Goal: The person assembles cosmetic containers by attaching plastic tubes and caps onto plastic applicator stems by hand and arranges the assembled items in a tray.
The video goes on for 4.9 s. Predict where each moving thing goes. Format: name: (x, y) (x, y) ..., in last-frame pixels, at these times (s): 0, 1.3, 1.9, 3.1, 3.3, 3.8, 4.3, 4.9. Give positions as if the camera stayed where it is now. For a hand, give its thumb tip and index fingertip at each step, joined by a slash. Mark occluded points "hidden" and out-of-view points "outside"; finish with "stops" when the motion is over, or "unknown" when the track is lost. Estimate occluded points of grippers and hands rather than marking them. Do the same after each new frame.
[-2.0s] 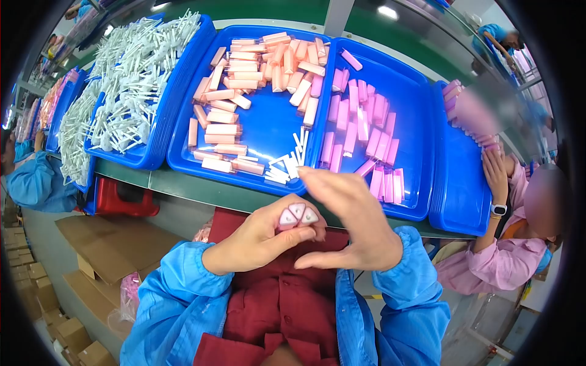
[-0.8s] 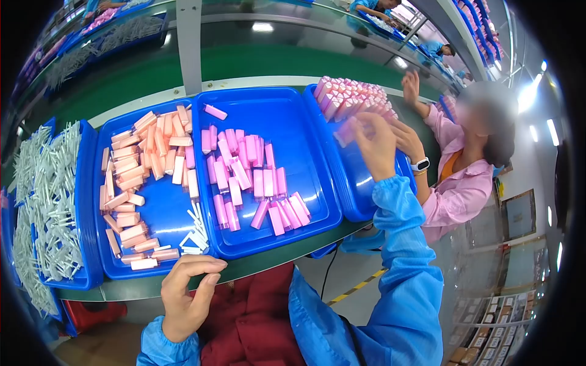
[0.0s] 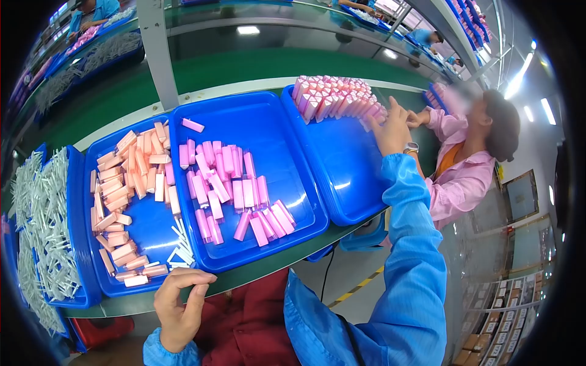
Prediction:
white three-stem applicator: hidden hidden (56, 258) (183, 267) (187, 268) (191, 272) (189, 268) (203, 276)
pink tube: hidden (272, 177) (265, 191) (222, 195) (218, 208) (202, 247) (197, 244) (211, 253)
pink tube: hidden hidden hidden hidden hidden (264, 221) (264, 221) (224, 233)
left hand: (203, 284)/(204, 280) (75, 315)/(69, 310) (56, 257)/(53, 257) (186, 284)/(166, 270) (188, 282)/(169, 271) (195, 280)/(173, 273) (198, 283)/(183, 270) (205, 284)/(197, 271)
right hand: (370, 117)/(392, 97) (273, 175)/(276, 169) (273, 197)/(277, 188) (227, 185)/(222, 175) (223, 197)/(213, 183) (200, 254)/(196, 214) (278, 189)/(268, 181) (217, 230)/(214, 205)

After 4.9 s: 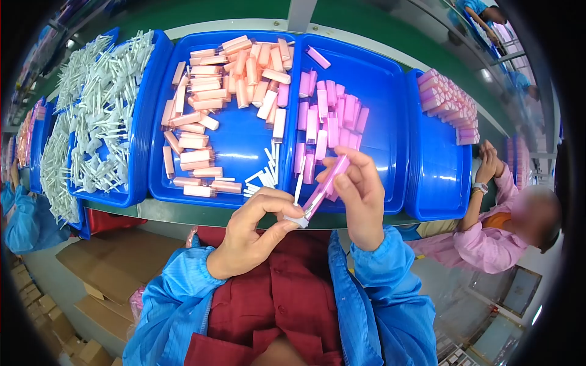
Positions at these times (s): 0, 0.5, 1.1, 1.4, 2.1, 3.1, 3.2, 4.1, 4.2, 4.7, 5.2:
white three-stem applicator: (297, 216) (221, 193) (236, 211) (260, 218) (271, 244) hidden hidden hidden hidden hidden hidden
pink tube: (316, 196) (228, 170) (246, 193) (273, 202) (265, 214) (316, 216) (397, 172) (463, 133) (463, 132) (470, 134) hidden
pink tube: (331, 180) (238, 167) (250, 192) (273, 198) (273, 214) (319, 212) (400, 170) (467, 133) (467, 132) (474, 133) hidden
peach tube: hidden hidden (263, 125) (279, 164) (277, 219) (330, 217) (410, 174) (471, 133) (471, 133) hidden hidden
left hand: (293, 224)/(296, 209) (227, 205)/(213, 194) (233, 228)/(235, 216) (252, 230)/(256, 219) (259, 229)/(297, 212) (310, 227)/(324, 195) (294, 224)/(300, 191) (275, 193)/(278, 187) (277, 196)/(282, 190) (263, 196)/(268, 185) (203, 210)/(204, 198)
right hand: (335, 177)/(334, 151) (278, 77)/(273, 62) (259, 116)/(262, 100) (278, 154)/(279, 131) (279, 227)/(273, 187) (326, 232)/(324, 200) (398, 185)/(416, 158) (452, 131)/(483, 138) (452, 130)/(484, 138) (460, 151)/(472, 139) (312, 49)/(326, 51)

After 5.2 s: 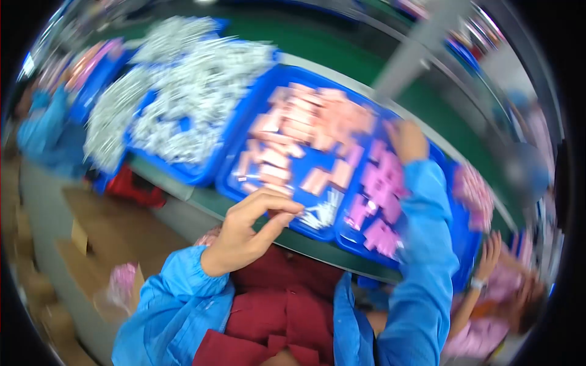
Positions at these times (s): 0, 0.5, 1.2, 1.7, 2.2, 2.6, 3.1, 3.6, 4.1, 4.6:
white three-stem applicator: hidden (162, 117) (204, 143) (358, 249) (359, 247) (357, 242) (351, 235) (354, 240) stops
pink tube: (392, 128) (397, 130) (380, 201) (391, 213) (379, 222) (375, 228) (362, 224) (363, 229) stops
pink tube: hidden hidden hidden (410, 192) (410, 192) (410, 192) (410, 192) (410, 192) (410, 192) (424, 189)
left hand: (287, 217)/(296, 208) (153, 132)/(154, 127) (193, 153)/(188, 136) (347, 262)/(359, 254) (346, 258)/(361, 255) (343, 250)/(360, 243) (341, 241)/(355, 236) (344, 245)/(358, 240) (341, 244)/(356, 241) (337, 247)/(354, 246)
right hand: (386, 123)/(395, 128) (394, 138)/(398, 128) (372, 208)/(385, 182) (402, 208)/(397, 193) (382, 220)/(384, 202) (376, 221)/(374, 212) (427, 235)/(410, 219) (458, 325)/(433, 321) (428, 198)/(427, 196) (420, 189)/(424, 184)

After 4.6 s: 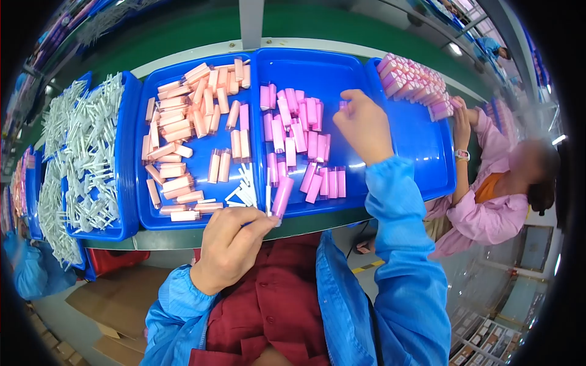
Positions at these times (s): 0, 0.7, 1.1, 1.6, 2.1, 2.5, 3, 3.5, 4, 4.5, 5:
white three-stem applicator: (273, 216) (285, 224) (265, 217) (195, 229) (232, 234) (284, 228) (304, 224) (296, 262) (287, 229) hidden hidden
pink tube: (282, 197) (303, 204) (281, 199) (192, 207) (245, 209) (300, 205) (317, 208) (306, 237) (290, 227) (275, 217) (440, 123)
pink tube: (344, 106) (310, 162) (279, 197) (199, 205) (243, 211) (295, 206) (310, 205) (294, 233) (285, 222) (275, 211) (446, 121)
peach tube: (224, 167) (224, 167) (224, 167) (224, 168) (256, 142) (295, 177) (299, 195) (280, 231) (280, 220) (279, 210) (445, 121)
left hand: (262, 227)/(271, 221) (278, 243)/(291, 234) (261, 239)/(270, 226) (202, 238)/(188, 234) (228, 245)/(227, 237) (275, 235)/(286, 226) (293, 222)/(286, 214) (263, 223)/(309, 237) (277, 203)/(285, 175) (290, 223)/(298, 213) (279, 230)/(283, 203)
right hand: (339, 109)/(342, 100) (321, 149)/(306, 134) (288, 184)/(279, 164) (228, 178)/(217, 169) (247, 140)/(243, 120) (299, 175)/(287, 151) (321, 185)/(300, 168) (308, 209)/(282, 211) (284, 237)/(268, 179) (290, 243)/(276, 182) (452, 121)/(455, 116)

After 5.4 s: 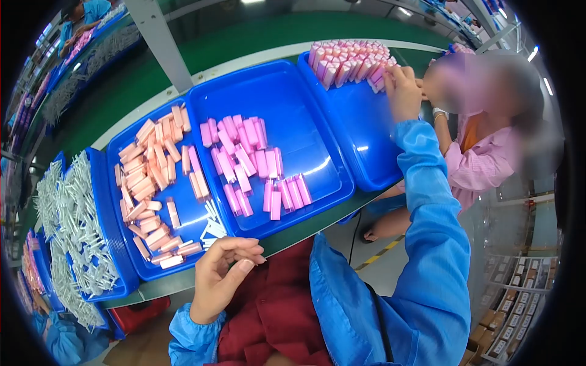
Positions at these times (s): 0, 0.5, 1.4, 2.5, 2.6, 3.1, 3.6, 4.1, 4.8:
white three-stem applicator: hidden hidden (72, 272) (236, 250) (237, 251) (232, 251) (225, 249) (223, 245) (242, 255)
pink tube: hidden hidden (287, 156) (263, 175) (263, 179) (250, 203) (233, 227) (225, 222) (241, 233)
left hand: (250, 262)/(251, 242) (248, 267)/(248, 248) (72, 272)/(68, 270) (243, 264)/(222, 255) (244, 264)/(221, 254) (239, 259)/(214, 253) (233, 260)/(214, 254) (230, 255)/(217, 247) (244, 266)/(241, 258)
right hand: (385, 73)/(388, 70) (364, 100)/(366, 90) (291, 163)/(284, 148) (272, 170)/(256, 150) (272, 174)/(256, 153) (256, 198)/(242, 175) (284, 160)/(279, 149) (307, 152)/(287, 141) (254, 181)/(242, 160)

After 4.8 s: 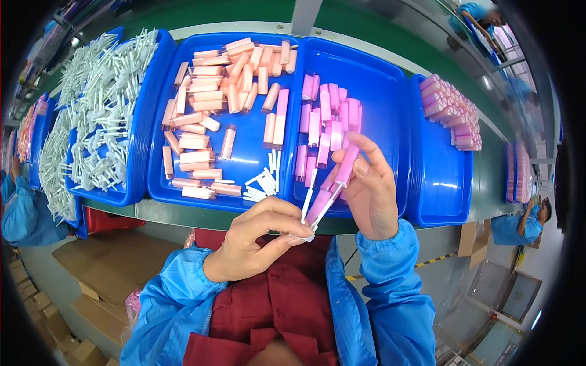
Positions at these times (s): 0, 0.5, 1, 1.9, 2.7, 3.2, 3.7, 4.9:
white three-stem applicator: (307, 228) (293, 218) (193, 209) (256, 227) (283, 246) (297, 247) hidden hidden
pink tube: (319, 205) (307, 195) (197, 186) (264, 205) (266, 210) (277, 221) (283, 231) (457, 135)
pink tube: (347, 165) (316, 198) (202, 182) (274, 207) (272, 207) (287, 220) (293, 223) (462, 133)
peach tube: (228, 143) (228, 143) (245, 152) (287, 176) (285, 210) (296, 217) (306, 223) (467, 132)
left hand: (300, 240)/(307, 231) (290, 228)/(290, 216) (197, 218)/(180, 212) (251, 234)/(251, 225) (278, 222)/(305, 214) (294, 234)/(313, 226) (298, 231)/(311, 221) (316, 224)/(324, 209)
right hand: (359, 163)/(349, 135) (336, 180)/(332, 170) (237, 157)/(219, 145) (287, 164)/(279, 150) (305, 222)/(288, 191) (294, 242)/(279, 200) (305, 252)/(301, 193) (463, 131)/(467, 130)

